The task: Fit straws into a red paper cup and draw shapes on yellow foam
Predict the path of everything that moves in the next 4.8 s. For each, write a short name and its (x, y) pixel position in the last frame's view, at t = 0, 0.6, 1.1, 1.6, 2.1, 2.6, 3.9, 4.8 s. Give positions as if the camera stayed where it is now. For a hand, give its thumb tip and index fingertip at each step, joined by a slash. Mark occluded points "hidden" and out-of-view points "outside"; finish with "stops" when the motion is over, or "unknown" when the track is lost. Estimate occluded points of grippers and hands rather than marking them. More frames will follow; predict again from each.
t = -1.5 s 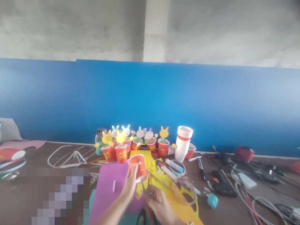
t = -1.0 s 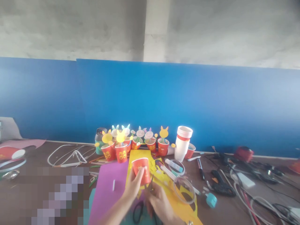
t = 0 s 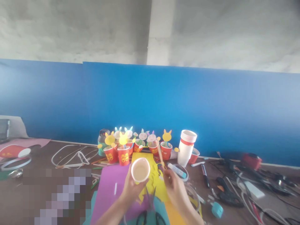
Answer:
red paper cup: (141, 171) (145, 176) (146, 177) (146, 177) (148, 182) (147, 181) (143, 177) (151, 186)
wooden stick: (162, 160) (162, 167) (166, 179) (165, 181) (164, 188) (164, 190) hidden (174, 202)
left hand: (147, 177)/(142, 167) (152, 181)/(147, 168) (151, 180)/(148, 168) (151, 181)/(147, 168) (152, 185)/(149, 172) (149, 184)/(145, 170) (143, 179)/(138, 165) (150, 186)/(150, 174)
right hand: (165, 174)/(164, 178) (153, 172)/(150, 174) (155, 171)/(156, 179) (154, 173)/(159, 186) (155, 181)/(154, 189) (153, 179)/(152, 190) unknown

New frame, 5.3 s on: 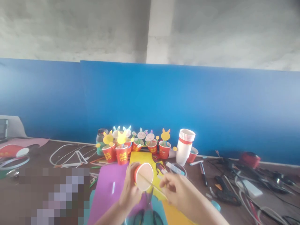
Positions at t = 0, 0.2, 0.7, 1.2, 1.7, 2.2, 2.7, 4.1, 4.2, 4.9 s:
red paper cup: (143, 176) (143, 176) (146, 177) (155, 178) (155, 177) (154, 176) (151, 164) (145, 177) (150, 181) (158, 188)
wooden stick: (160, 192) (153, 194) (151, 183) (154, 180) (156, 178) (159, 180) (189, 181) (185, 187) (193, 187) (187, 185)
left hand: (142, 179)/(140, 166) (142, 178)/(139, 165) (147, 181)/(144, 167) (163, 186)/(160, 169) (159, 189)/(157, 166) (157, 193)/(156, 167) (155, 174)/(148, 154) (154, 180)/(145, 158) (155, 189)/(147, 163) (158, 186)/(162, 172)
right hand: (162, 192)/(159, 188) (158, 200)/(157, 197) (158, 193)/(152, 196) (157, 177)/(158, 191) (165, 178)/(164, 189) (167, 177)/(169, 190) (221, 187)/(206, 192) (248, 188)/(228, 200) (249, 175)/(234, 188) (225, 161)/(214, 179)

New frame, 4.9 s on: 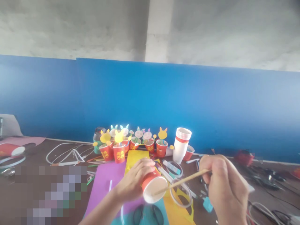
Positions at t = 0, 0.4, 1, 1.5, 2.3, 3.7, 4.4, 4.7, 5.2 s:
red paper cup: (153, 186) (155, 185) (154, 180) (155, 176) (145, 161) (151, 167) (151, 165) (131, 148) (130, 155)
wooden stick: (180, 182) (168, 181) (161, 179) (166, 174) (173, 168) (171, 173) (175, 168) (175, 156) (167, 170)
left hand: (154, 183)/(157, 170) (155, 179)/(158, 168) (156, 179)/(157, 167) (148, 180)/(155, 168) (152, 173)/(148, 156) (152, 178)/(150, 170) (151, 175)/(148, 169) (137, 153)/(136, 148) (135, 162)/(136, 160)
right hand: (217, 158)/(207, 177) (182, 158)/(176, 173) (168, 164)/(165, 176) (180, 156)/(176, 168) (193, 180)/(183, 174) (185, 179)/(178, 181) (194, 175)/(186, 178) (198, 154)/(191, 155) unknown

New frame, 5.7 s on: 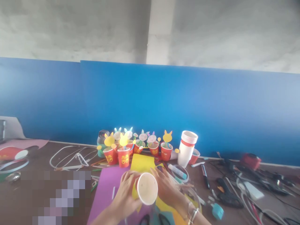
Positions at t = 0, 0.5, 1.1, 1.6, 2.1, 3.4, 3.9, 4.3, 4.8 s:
red paper cup: (146, 188) (133, 169) (134, 171) (132, 172) (131, 171) stops
wooden stick: (167, 180) (157, 183) stops
yellow foam sheet: (157, 187) (149, 190) (147, 185) (150, 179) stops
purple straw: hidden hidden hidden hidden (152, 156) (136, 188) (135, 186) (135, 184) (135, 182)
red straw: hidden hidden hidden hidden hidden (153, 156) (155, 154) (156, 160) (145, 177)
left hand: (142, 194)/(144, 177) (138, 178)/(135, 171) (136, 181)/(135, 170) (134, 181)/(131, 173) (134, 178)/(127, 165) (134, 188)/(139, 189) unknown
right hand: (158, 183)/(149, 171) (159, 188)/(149, 178) (157, 193)/(147, 181) (159, 164)/(156, 165) (163, 161)/(160, 163) (153, 165)/(154, 161) (157, 162)/(157, 166) (155, 166)/(156, 168) (148, 187)/(148, 186)

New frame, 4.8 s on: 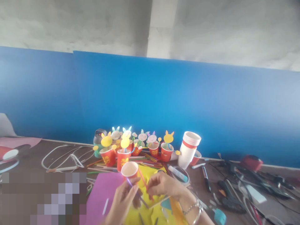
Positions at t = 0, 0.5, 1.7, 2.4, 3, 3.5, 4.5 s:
purple straw: (133, 187) (133, 186) (136, 192) (137, 192) (139, 193) (134, 190) (126, 185)
red straw: (144, 182) (141, 188) (145, 192) (149, 198) (155, 196) (153, 203) (143, 191)
left hand: (138, 185)/(142, 184) (132, 177)/(136, 181) (141, 186)/(142, 198) (144, 192)/(145, 206) (145, 196)/(145, 210) (140, 187)/(142, 200) (134, 182)/(139, 191)
right hand: (147, 193)/(147, 192) (146, 199)/(143, 198) (144, 185)/(147, 192) (148, 193)/(152, 197) (159, 179)/(162, 187) (156, 196)/(155, 192) (141, 191)/(143, 202)

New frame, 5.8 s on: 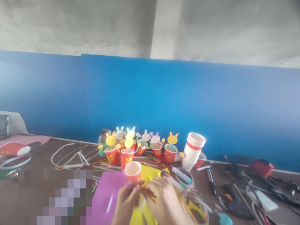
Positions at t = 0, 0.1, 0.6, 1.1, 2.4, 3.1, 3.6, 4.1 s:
purple straw: (131, 185) (131, 186) (128, 185) (128, 182) (128, 182) (137, 176) stops
red straw: (145, 189) (145, 189) (144, 186) (144, 185) (143, 186) (142, 186) (143, 187) (142, 183)
left hand: (139, 182)/(143, 189) (141, 182)/(142, 195) (140, 180)/(136, 200) (138, 179)/(136, 200) (138, 177)/(138, 195) (139, 175)/(146, 178) (145, 180)/(150, 185) (142, 178)/(148, 182)
right hand: (145, 188)/(147, 198) (146, 188)/(147, 197) (146, 187)/(147, 194) (146, 186)/(145, 191) (148, 185)/(147, 194) (144, 197)/(141, 209) (146, 198)/(145, 208) (142, 196)/(142, 208)

